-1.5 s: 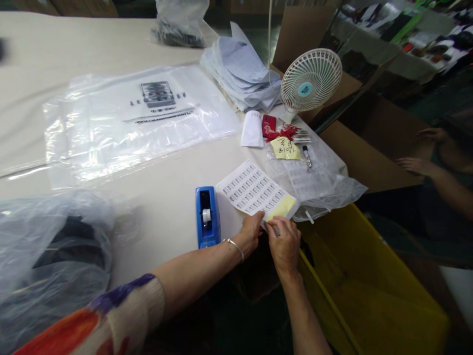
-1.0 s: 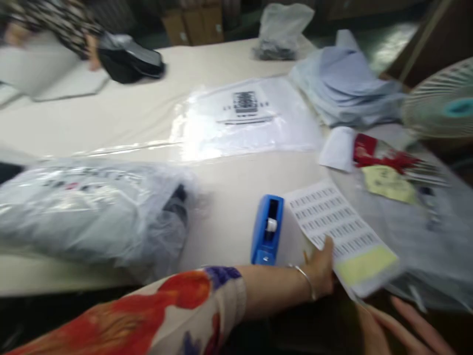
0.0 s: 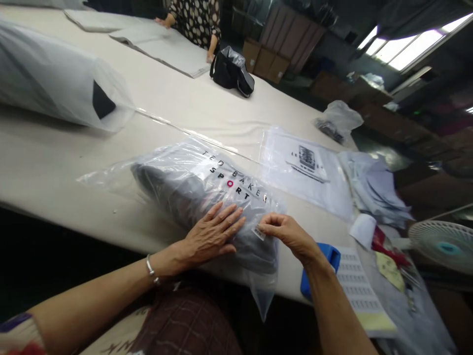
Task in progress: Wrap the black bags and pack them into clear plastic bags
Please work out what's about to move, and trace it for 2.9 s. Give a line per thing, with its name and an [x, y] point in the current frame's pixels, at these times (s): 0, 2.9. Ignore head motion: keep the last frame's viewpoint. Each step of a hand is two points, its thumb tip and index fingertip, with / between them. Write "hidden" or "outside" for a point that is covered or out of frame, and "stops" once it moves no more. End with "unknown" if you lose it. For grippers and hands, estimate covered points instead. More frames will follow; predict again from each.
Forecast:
left hand: [235, 250]/[245, 221] [113, 115]/[106, 116]

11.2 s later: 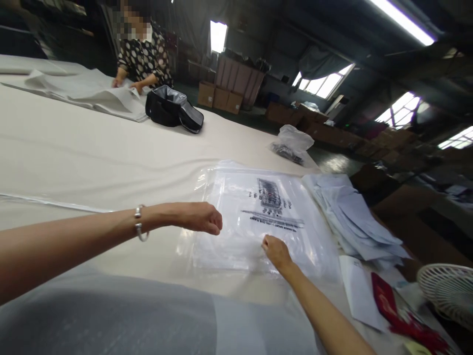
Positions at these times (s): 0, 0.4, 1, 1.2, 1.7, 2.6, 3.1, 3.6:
clear printed plastic bag: [255, 222] [253, 223] [236, 232] [231, 230] [194, 216] [190, 215] [210, 221] [217, 222]
left hand: [216, 234]/[219, 234] [242, 221]/[229, 210] [183, 240]/[181, 226] [216, 212]/[220, 194] [121, 189]/[129, 197] [130, 224]/[124, 229] [114, 182]/[110, 195] [102, 193]/[105, 200]
right hand: [266, 243]/[264, 246] [238, 223]/[242, 224] [259, 196]/[262, 200] [237, 195]/[241, 198] [269, 239]/[262, 240] unknown

